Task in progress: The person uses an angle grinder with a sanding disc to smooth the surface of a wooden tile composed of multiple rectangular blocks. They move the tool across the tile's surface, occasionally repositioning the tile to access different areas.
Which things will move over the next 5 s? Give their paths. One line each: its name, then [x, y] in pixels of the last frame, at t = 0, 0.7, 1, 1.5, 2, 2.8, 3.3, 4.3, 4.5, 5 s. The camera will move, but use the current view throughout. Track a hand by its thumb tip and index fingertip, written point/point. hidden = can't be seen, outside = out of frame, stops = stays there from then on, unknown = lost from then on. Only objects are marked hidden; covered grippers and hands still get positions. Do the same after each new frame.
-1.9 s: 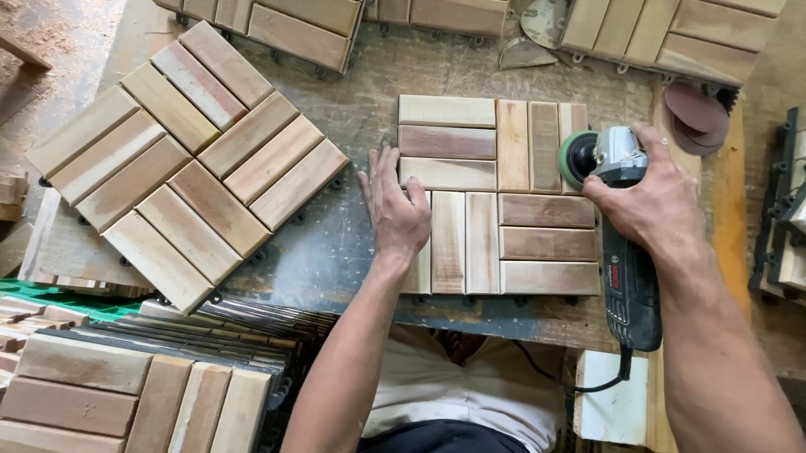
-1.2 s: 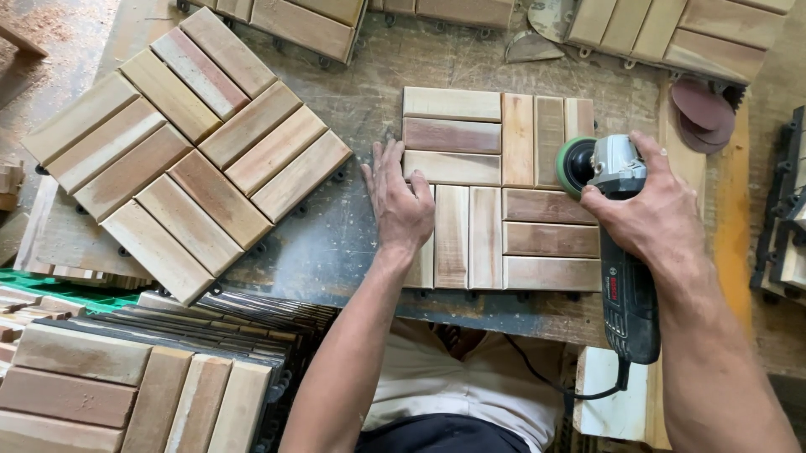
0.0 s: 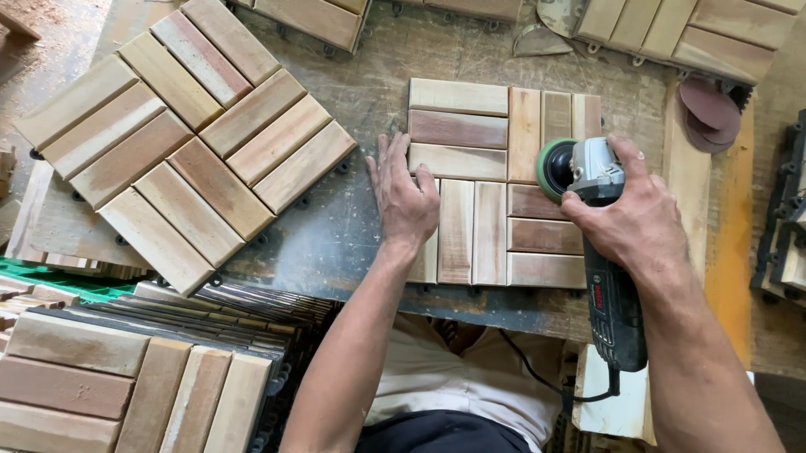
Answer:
angle grinder with green sanding disc: [604, 247] [595, 243] [591, 243] [589, 242] [583, 240] [545, 231] [518, 230] [480, 230] [479, 236] [480, 248]
wooden slat deck tile: [508, 182] [506, 181] [507, 181] [507, 182] [508, 182] [505, 182] [504, 184] [489, 188] stops
left hand: [420, 169]/[407, 136] [420, 168]/[407, 136] [421, 168]/[406, 135] [421, 170]/[407, 135] [421, 169]/[408, 136] [424, 168]/[407, 135] [426, 198]/[400, 158] [423, 240]/[390, 202] stops
right hand: [571, 196]/[610, 136] [560, 197]/[598, 133] [555, 196]/[595, 133] [551, 195]/[590, 132] [543, 193]/[580, 131] [499, 185]/[532, 118] [469, 186]/[495, 117] [426, 194]/[446, 118] [426, 200]/[442, 126] [427, 214]/[445, 136]

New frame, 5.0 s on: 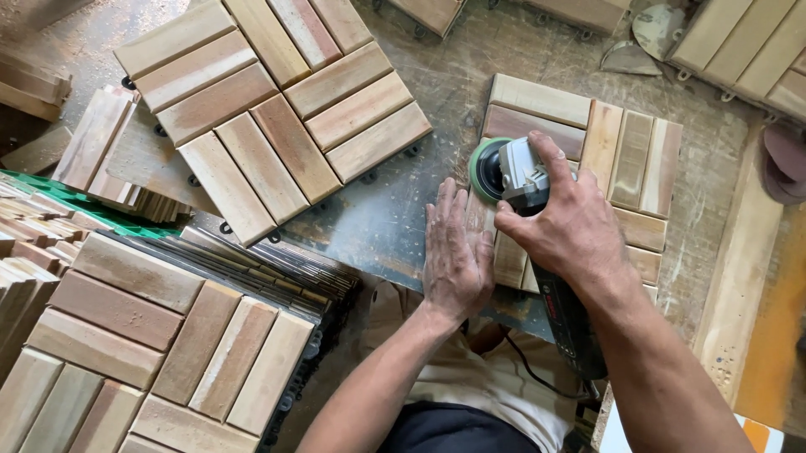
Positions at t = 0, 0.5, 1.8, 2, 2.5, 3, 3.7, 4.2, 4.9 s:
angle grinder with green sanding disc: [549, 252] [592, 262] [684, 288] [691, 293] [714, 308] [708, 344] [652, 348] [650, 348] [710, 379]
left hand: [485, 234]/[462, 193] [489, 236]/[469, 193] [557, 214]/[537, 147] [563, 207]/[548, 142] [564, 199]/[551, 133] [561, 201]/[549, 135] [550, 190]/[545, 140] [541, 186]/[543, 141] [542, 186]/[542, 142]
right hand: [502, 209]/[533, 134] [547, 211]/[583, 145] [655, 224]/[704, 178] [667, 233]/[716, 183] [692, 246]/[746, 201] [684, 281]/[738, 233] [614, 295]/[661, 234] [613, 293]/[663, 231] [680, 316]/[738, 265]

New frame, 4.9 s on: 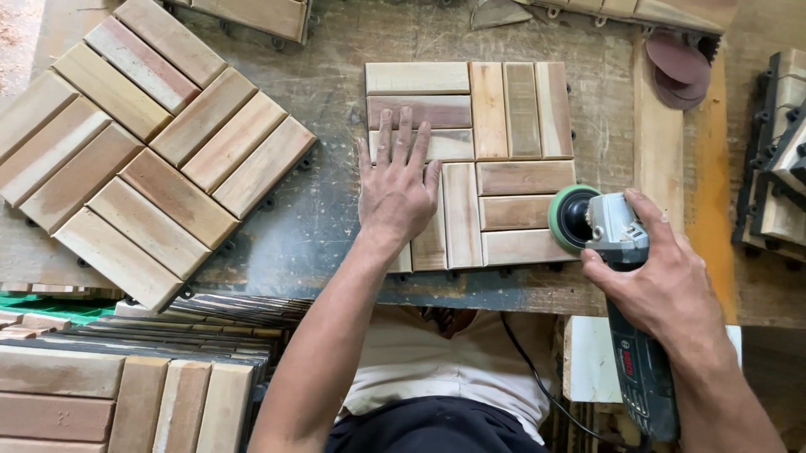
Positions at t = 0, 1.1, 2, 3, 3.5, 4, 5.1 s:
angle grinder with green sanding disc: [630, 308] [571, 335] [601, 327] [616, 339] [557, 326] [537, 303] [525, 221]
left hand: [440, 163]/[426, 119] [442, 165]/[426, 119] [442, 164]/[426, 119] [442, 163]/[425, 118] [431, 167]/[418, 125] [404, 151]/[405, 121] [384, 143]/[383, 111]
right hand: [588, 255]/[632, 189] [519, 305]/[550, 222] [553, 286]/[591, 211] [572, 294]/[617, 223] [504, 296]/[530, 213] [485, 277]/[505, 193] [475, 190]/[495, 114]

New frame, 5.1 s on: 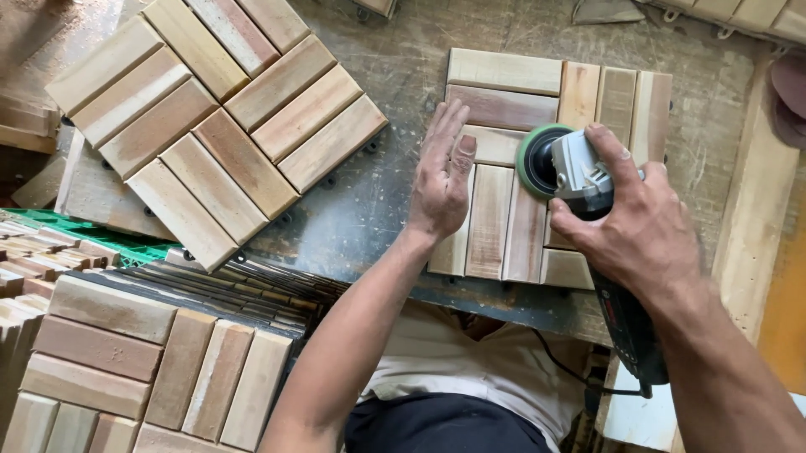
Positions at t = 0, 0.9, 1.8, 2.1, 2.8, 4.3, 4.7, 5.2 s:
angle grinder with green sanding disc: [604, 249] [573, 323] [590, 281] [594, 244] [568, 323] [583, 346] stops
right hand: [554, 207]/[593, 127] [516, 299]/[547, 212] [537, 259]/[568, 168] [544, 209]/[581, 127] [512, 301]/[533, 212] [525, 323]/[551, 237] stops

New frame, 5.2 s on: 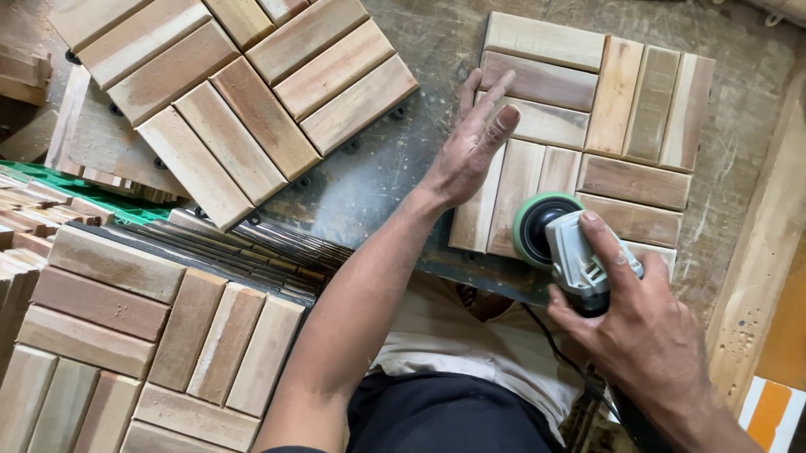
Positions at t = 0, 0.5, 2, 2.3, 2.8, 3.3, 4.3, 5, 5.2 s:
angle grinder with green sanding disc: [611, 327] [606, 331] [593, 321] [593, 320] [589, 315] [589, 306] [593, 282] [598, 269] [596, 271]
left hand: [505, 117]/[510, 73] [509, 118]/[510, 74] [500, 119]/[508, 73] [498, 116]/[505, 70] [488, 113]/[502, 69] [486, 110]/[503, 68] [484, 108]/[493, 60] stops
right hand: [549, 304]/[586, 216] [546, 308]/[582, 221] [531, 300]/[564, 211] [533, 299]/[565, 209] [530, 293]/[560, 204] [529, 283]/[560, 194] [532, 268]/[562, 167] [536, 245]/[575, 152] [534, 243]/[574, 156]

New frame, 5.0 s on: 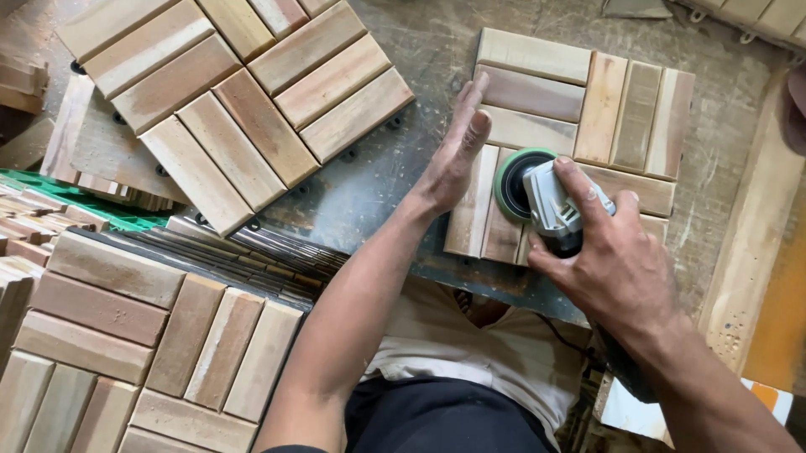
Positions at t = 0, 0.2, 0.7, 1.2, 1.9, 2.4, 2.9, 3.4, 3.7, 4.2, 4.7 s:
angle grinder with green sanding disc: [586, 272] [584, 274] [586, 280] [591, 271] [572, 254] [566, 241] [549, 309] [549, 312] [568, 231] [561, 221] [637, 232]
left hand: [480, 118]/[485, 74] [480, 117]/[486, 72] [481, 118]/[487, 73] [481, 119]/[487, 75] [449, 93]/[457, 61] [431, 85]/[455, 61] [429, 85]/[456, 61] [423, 83]/[454, 59] [416, 78]/[444, 53] [402, 88]/[437, 54] [504, 180]/[484, 120]
right hand: [526, 249]/[563, 160] [525, 246]/[562, 164] [526, 255]/[565, 169] [530, 248]/[571, 160] [513, 243]/[535, 145] [511, 234]/[533, 133] [495, 297]/[500, 211] [496, 303]/[501, 214] [515, 216]/[536, 119] [503, 201]/[526, 104] [596, 176]/[646, 100]

